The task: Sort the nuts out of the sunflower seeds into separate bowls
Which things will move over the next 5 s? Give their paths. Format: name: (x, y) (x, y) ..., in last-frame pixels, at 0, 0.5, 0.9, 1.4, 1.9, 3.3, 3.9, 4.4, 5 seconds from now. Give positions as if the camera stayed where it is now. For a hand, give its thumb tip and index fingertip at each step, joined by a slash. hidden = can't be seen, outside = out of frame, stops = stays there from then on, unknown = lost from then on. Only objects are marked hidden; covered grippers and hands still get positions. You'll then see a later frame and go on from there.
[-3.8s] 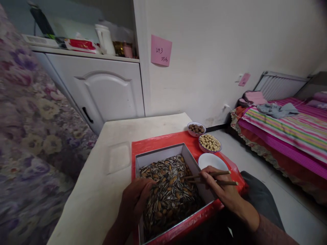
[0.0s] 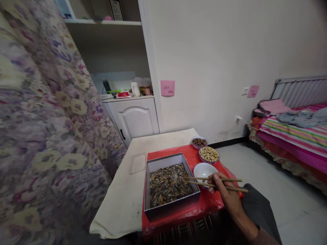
pair of wooden chopsticks: (215, 182) (235, 183) (242, 185) (206, 184) (201, 184) (229, 183) (199, 183) stops
brown almond: (184, 179) (205, 181) (205, 181) hidden hidden hidden hidden hidden hidden
right hand: (214, 176)/(210, 180) (236, 176)/(231, 177) (241, 179)/(237, 180) (200, 177)/(199, 184) (195, 177)/(195, 187) (228, 178)/(224, 179) (195, 178)/(194, 183) stops

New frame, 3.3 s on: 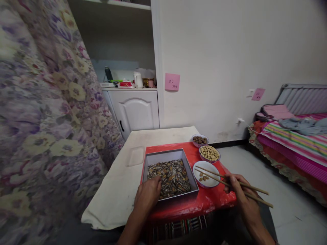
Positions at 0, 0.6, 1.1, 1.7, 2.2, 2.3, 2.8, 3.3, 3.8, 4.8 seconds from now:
pair of wooden chopsticks: (231, 183) (199, 180) (199, 181) (198, 180) (232, 180) (235, 181) (218, 179) (197, 178) (204, 180) (211, 180)
right hand: (230, 177)/(225, 178) (195, 175)/(193, 180) (196, 174)/(193, 180) (194, 174)/(193, 181) (230, 173)/(225, 176) (234, 174)/(230, 176) (213, 172)/(209, 177) (193, 174)/(191, 179) (201, 172)/(199, 181) (206, 174)/(204, 180)

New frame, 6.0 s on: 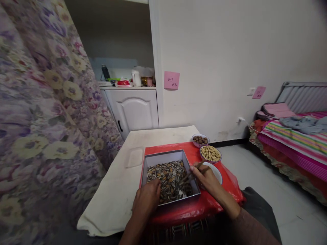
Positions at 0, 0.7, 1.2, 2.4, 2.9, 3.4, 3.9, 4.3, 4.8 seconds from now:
pair of wooden chopsticks: (193, 173) (201, 179) (212, 181) (198, 184) (203, 185) (243, 182) (210, 185) (191, 189) (189, 188)
brown almond: hidden hidden hidden hidden (181, 185) (208, 169) hidden hidden hidden
right hand: (191, 166)/(193, 175) (194, 172)/(197, 183) (211, 173)/(208, 180) (193, 177)/(192, 183) (200, 177)/(199, 188) (241, 176)/(238, 178) (205, 179)/(203, 187) (186, 182)/(186, 190) (185, 181)/(184, 190)

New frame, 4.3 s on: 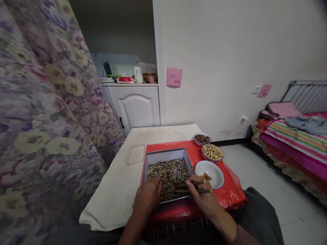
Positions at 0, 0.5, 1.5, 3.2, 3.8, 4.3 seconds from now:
pair of wooden chopsticks: (192, 188) (190, 187) (239, 182) (199, 161) (194, 163) (213, 153)
right hand: (188, 180)/(187, 189) (186, 180)/(185, 189) (238, 176)/(233, 178) (192, 157)/(200, 166) (188, 163)/(192, 170) (208, 148)/(214, 162)

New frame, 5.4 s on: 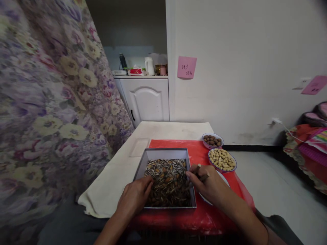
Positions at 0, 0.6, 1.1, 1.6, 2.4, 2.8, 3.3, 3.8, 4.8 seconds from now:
pair of wooden chopsticks: (196, 174) (190, 178) (199, 175) (240, 165) (195, 175) (193, 175) (196, 175) (247, 164) (195, 174)
right hand: (188, 172)/(195, 186) (184, 175)/(187, 184) (193, 168)/(197, 182) (233, 156)/(231, 165) (187, 173)/(188, 182) (186, 172)/(187, 181) (189, 170)/(190, 179) (237, 155)/(237, 165) (189, 169)/(189, 176)

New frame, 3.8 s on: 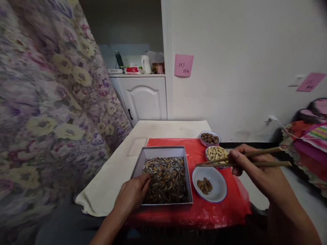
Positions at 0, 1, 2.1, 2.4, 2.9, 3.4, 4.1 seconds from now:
pair of wooden chopsticks: (240, 160) (191, 171) (220, 164) (244, 162) (201, 166) (188, 170) (190, 168)
brown almond: hidden hidden (187, 167) (204, 168) hidden hidden hidden
right hand: (231, 152)/(231, 161) (186, 167)/(186, 173) (213, 157)/(213, 166) (235, 155)/(236, 164) (195, 161)/(195, 168) (185, 164)/(183, 169) (188, 163)/(188, 171)

